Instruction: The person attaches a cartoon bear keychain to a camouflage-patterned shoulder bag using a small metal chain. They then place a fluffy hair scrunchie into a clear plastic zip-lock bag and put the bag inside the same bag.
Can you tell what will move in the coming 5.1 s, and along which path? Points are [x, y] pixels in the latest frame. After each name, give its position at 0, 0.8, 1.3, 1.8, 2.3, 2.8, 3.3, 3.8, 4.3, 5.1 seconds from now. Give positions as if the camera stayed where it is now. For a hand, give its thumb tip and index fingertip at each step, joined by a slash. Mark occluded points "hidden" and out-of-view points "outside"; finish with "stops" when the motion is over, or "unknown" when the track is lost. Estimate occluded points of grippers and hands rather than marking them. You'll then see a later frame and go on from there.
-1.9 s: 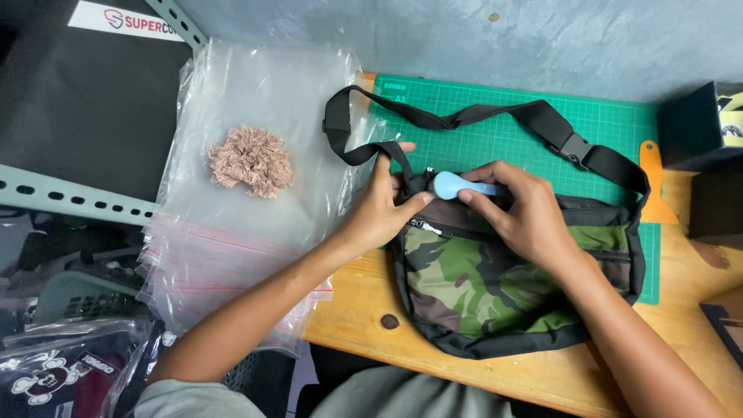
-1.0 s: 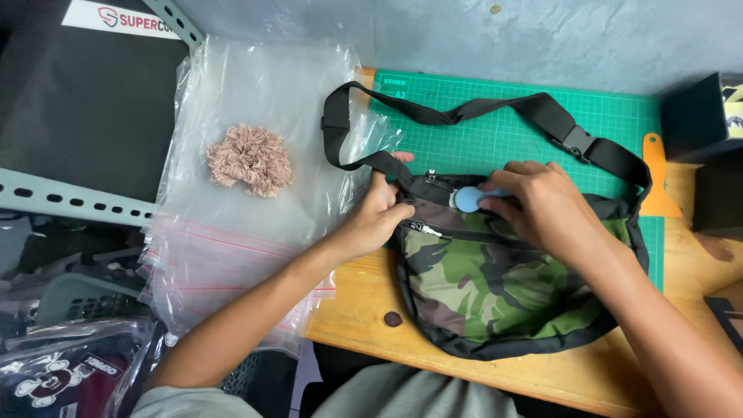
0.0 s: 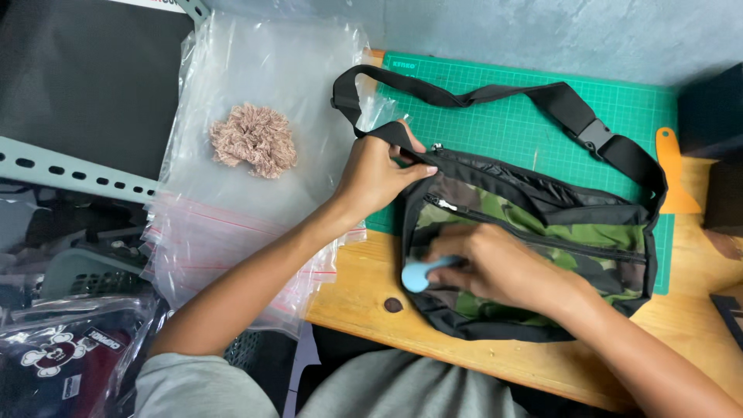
camouflage shoulder bag: [525, 250] [512, 249] [508, 250] [544, 236] [519, 228] [497, 241] [493, 212] [494, 224] [509, 228] [492, 213]
light blue brush: [432, 268] [649, 130] [638, 113] [661, 145] stops
left hand: [428, 169]/[424, 148] [433, 165]/[419, 135] [426, 167]/[424, 139] [445, 161]/[463, 135] [506, 136]/[504, 68] [430, 210]/[430, 180] [420, 231]/[400, 191] [399, 259]/[381, 194] [504, 304]/[483, 276] [478, 275]/[472, 274]
right hand: [432, 281]/[426, 270] [660, 151]/[659, 122] [619, 143]/[619, 116] [423, 195]/[458, 106] [635, 181]/[679, 91] [576, 245]/[588, 227] [558, 222]/[564, 180] [561, 197]/[571, 170] [541, 314]/[546, 285] [538, 281]/[537, 277]

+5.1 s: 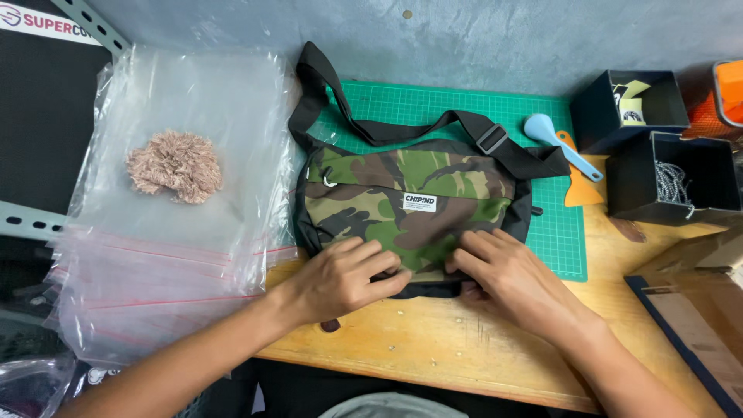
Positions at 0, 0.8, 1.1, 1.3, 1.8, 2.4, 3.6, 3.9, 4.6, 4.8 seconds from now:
camouflage shoulder bag: [413, 216] [411, 249] [410, 255] [412, 250] [408, 248] [399, 248] [401, 249] [399, 250] [401, 244] [408, 249]
left hand: [401, 277]/[397, 277] [387, 300]/[390, 216] [404, 260]/[390, 185] [410, 239]/[375, 190] [371, 182]/[364, 158] [346, 169]/[344, 163] [375, 208]/[374, 186] [370, 218]/[367, 188] [370, 231]/[371, 181] [434, 202]/[422, 189]
right hand: [467, 280]/[464, 276] [428, 306]/[430, 217] [445, 248]/[456, 191] [444, 249]/[453, 198] [454, 245]/[460, 198] [445, 244]/[453, 199] [448, 242]/[458, 199] [513, 212]/[502, 194] [676, 203]/[652, 198] [683, 204]/[649, 189]

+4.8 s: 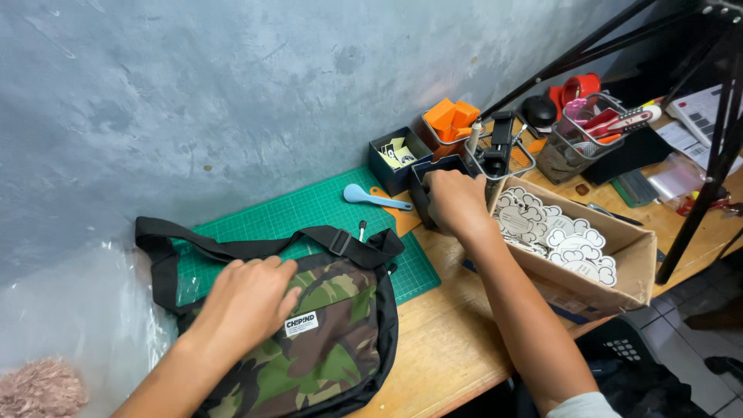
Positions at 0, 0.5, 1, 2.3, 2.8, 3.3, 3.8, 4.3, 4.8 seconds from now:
camouflage shoulder bag: [296, 343] [296, 335] [288, 327] [288, 318] [289, 329] [279, 327] [276, 326] [285, 333] [291, 339]
small metal ball chain: hidden hidden hidden [346, 229] [343, 228] [340, 227] [348, 222] [362, 232] [364, 242]
left hand: [298, 290]/[283, 286] [349, 263]/[346, 251] [356, 222]/[362, 221] [346, 220]/[363, 219] [352, 235]/[354, 247] [346, 226]/[339, 246] [337, 214]/[345, 235] [354, 225]/[350, 235] [363, 253]/[355, 247]
right hand: [454, 203]/[435, 203] [432, 203]/[428, 188] [431, 178]/[417, 165] [441, 178]/[434, 157] [350, 230]/[343, 222] [359, 220]/[345, 204] [364, 227]/[361, 232] [364, 223]/[358, 219] [367, 245]/[361, 233]

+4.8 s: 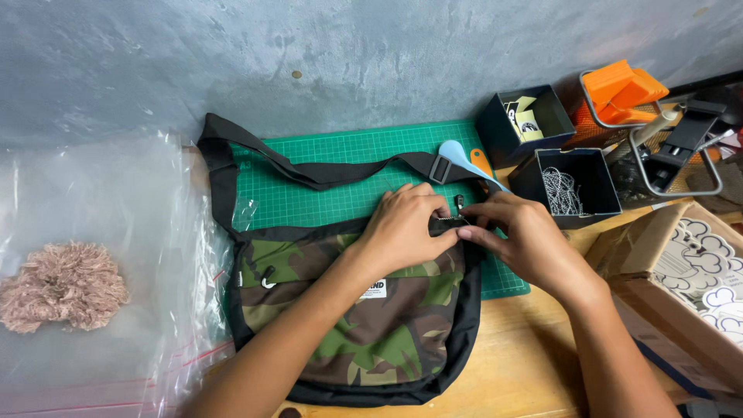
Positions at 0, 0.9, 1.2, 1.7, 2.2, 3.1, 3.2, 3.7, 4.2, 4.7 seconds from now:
small metal ball chain: [460, 222] [447, 225] [450, 235] [450, 205] [451, 205] [457, 202] [458, 202] [454, 189] [459, 197] [454, 203]
left hand: [453, 234]/[442, 221] [444, 213]/[448, 185] [439, 205]/[440, 175] [441, 213]/[453, 192] [441, 220]/[453, 194] [442, 220]/[453, 191] [445, 221]/[456, 193] [443, 213]/[451, 188] stops
right hand: [466, 229]/[460, 211] [456, 222]/[453, 211] [459, 213]/[454, 204] [460, 198]/[455, 192] [458, 210]/[460, 192] [468, 199]/[470, 193] [463, 200]/[464, 190] [460, 189]/[462, 187] [469, 195]/[468, 188] [460, 204]/[458, 199]

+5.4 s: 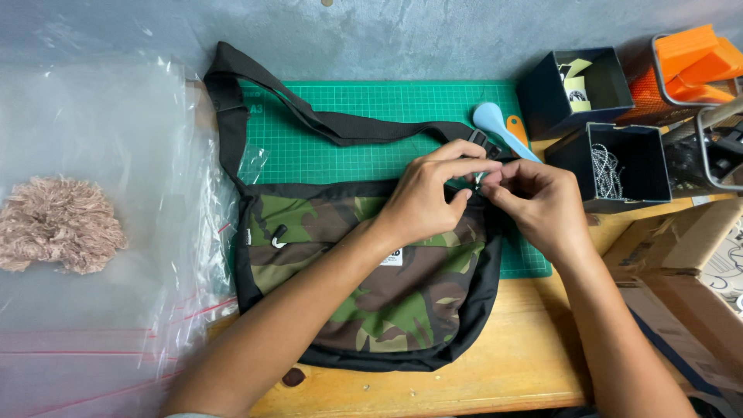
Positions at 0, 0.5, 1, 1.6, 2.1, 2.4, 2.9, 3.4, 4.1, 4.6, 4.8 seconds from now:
small metal ball chain: [483, 179] [483, 175] [479, 175] [488, 179] [487, 170] [504, 172] [518, 190] [517, 195] [515, 214] [519, 218] [522, 218]
left hand: [468, 192]/[500, 163] [469, 193]/[503, 164] [465, 185]/[493, 161] [458, 165]/[469, 132] [478, 175]/[491, 128] [492, 202]/[500, 188] [501, 204]/[513, 190] [501, 195]/[519, 184] [506, 206]/[524, 200] stops
right hand: [485, 189]/[485, 181] [477, 189]/[495, 163] [473, 189]/[495, 160] [505, 162]/[505, 156] [489, 175]/[494, 176] [499, 171]/[501, 170] [539, 195]/[543, 198] [522, 219]/[537, 207] [530, 212]/[547, 217] [740, 256]/outside [742, 269]/outside

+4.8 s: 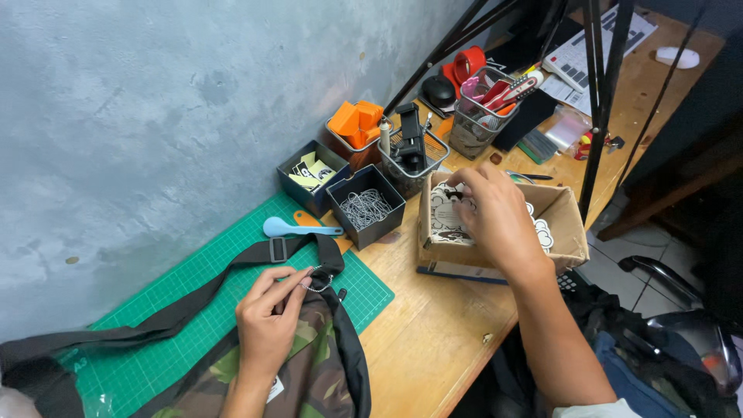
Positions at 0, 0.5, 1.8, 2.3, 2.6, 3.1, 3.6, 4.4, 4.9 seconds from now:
small metal ball chain: [320, 282] [313, 275] [280, 261] [275, 269] [279, 271] [280, 276] [275, 270] [277, 273] [254, 279]
cartoon character keychain tag: hidden hidden [316, 259] [315, 254] [305, 265] [305, 271] [288, 282] [299, 293] [285, 313]
left hand: [305, 280]/[310, 268] [299, 278]/[305, 268] [277, 269]/[286, 269] [273, 269]/[287, 283] [278, 273]/[286, 286] [271, 273]/[282, 281] [272, 273]/[281, 281] [277, 273]/[286, 281] [257, 282]/[266, 266]
right hand: [461, 209]/[453, 189] [466, 188]/[464, 189] [298, 245]/[305, 243] [310, 230]/[300, 222] [298, 253]/[296, 249] [295, 262]/[292, 263] [281, 278]/[274, 274] [287, 273]/[279, 267] [289, 279]/[266, 273]

